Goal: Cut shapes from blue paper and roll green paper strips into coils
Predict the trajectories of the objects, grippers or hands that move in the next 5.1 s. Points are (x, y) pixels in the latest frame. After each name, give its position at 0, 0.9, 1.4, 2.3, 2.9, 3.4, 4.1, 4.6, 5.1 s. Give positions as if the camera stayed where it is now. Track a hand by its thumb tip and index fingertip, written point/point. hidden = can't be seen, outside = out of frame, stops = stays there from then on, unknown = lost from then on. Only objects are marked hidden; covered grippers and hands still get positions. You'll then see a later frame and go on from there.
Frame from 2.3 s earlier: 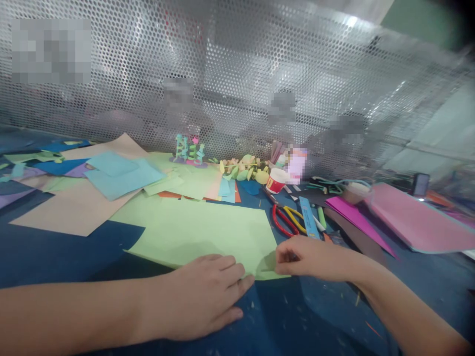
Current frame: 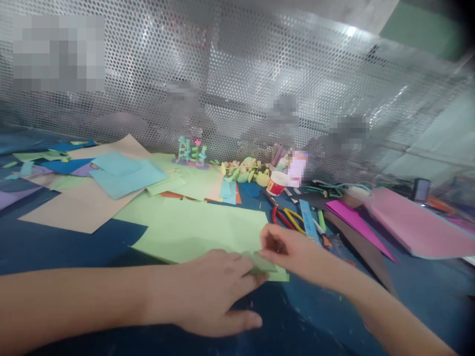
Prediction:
large light green paper sheet: (212, 238) (210, 238) (213, 236) (213, 240) (224, 237) stops
left hand: (262, 324)/(267, 280) (193, 273)/(205, 272) (191, 270)/(207, 277) (194, 268)/(218, 277) (206, 277)/(216, 279) (199, 275)/(210, 279) (196, 274)/(213, 280) (194, 274)/(213, 281) (194, 278)/(212, 282)
right hand: (264, 252)/(269, 253) (243, 272)/(224, 274) (248, 276)/(223, 277) (267, 258)/(252, 263) (238, 266)/(234, 272) (238, 267)/(227, 273) (255, 272)/(233, 278) (268, 261)/(257, 273) (235, 283)/(213, 271)

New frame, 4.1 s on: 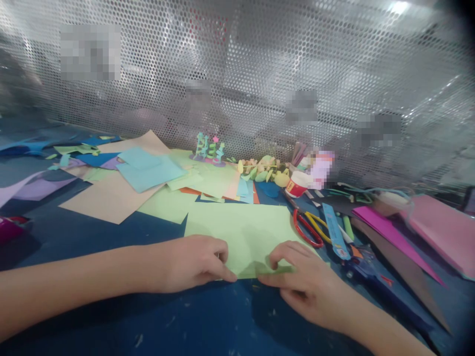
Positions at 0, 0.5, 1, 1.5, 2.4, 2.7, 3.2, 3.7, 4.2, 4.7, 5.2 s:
left hand: (220, 275)/(237, 283) (219, 275)/(238, 284) (219, 279)/(237, 285) (198, 279)/(213, 281) (195, 281)/(213, 275) (194, 281)/(214, 282) (191, 271)/(221, 285) (205, 284)/(222, 285) (199, 286)/(216, 289) (181, 288)/(195, 298) (181, 295)/(163, 304)
right hand: (281, 280)/(258, 283) (297, 270)/(284, 280) (261, 290)/(238, 274) (251, 298)/(229, 277) (252, 299)/(229, 279) (249, 301)/(226, 280) (272, 288)/(264, 291) (249, 295)/(226, 283) (248, 300)/(223, 285) (259, 294)/(243, 293) (269, 290)/(251, 293)

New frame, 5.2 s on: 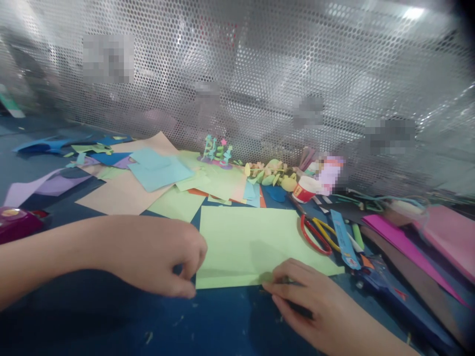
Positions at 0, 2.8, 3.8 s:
large light green paper sheet: (260, 244) (229, 238) (259, 240)
left hand: (194, 294)/(178, 301) (215, 183)/(214, 181) (225, 182)/(233, 191)
right hand: (279, 294)/(261, 296) (297, 225)/(283, 242) (293, 219)/(297, 232)

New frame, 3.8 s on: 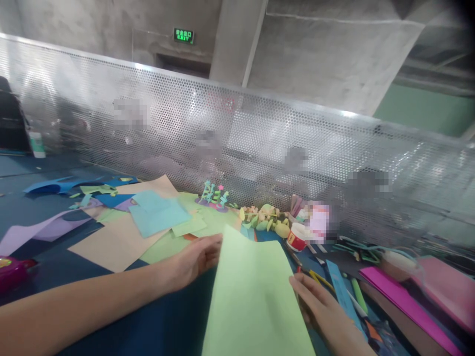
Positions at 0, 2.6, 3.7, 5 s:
large light green paper sheet: (254, 302) (247, 284) (257, 291) (248, 286)
right hand: (285, 277)/(291, 292) (280, 278)/(282, 287) (294, 273)/(297, 284) (324, 289)/(321, 295)

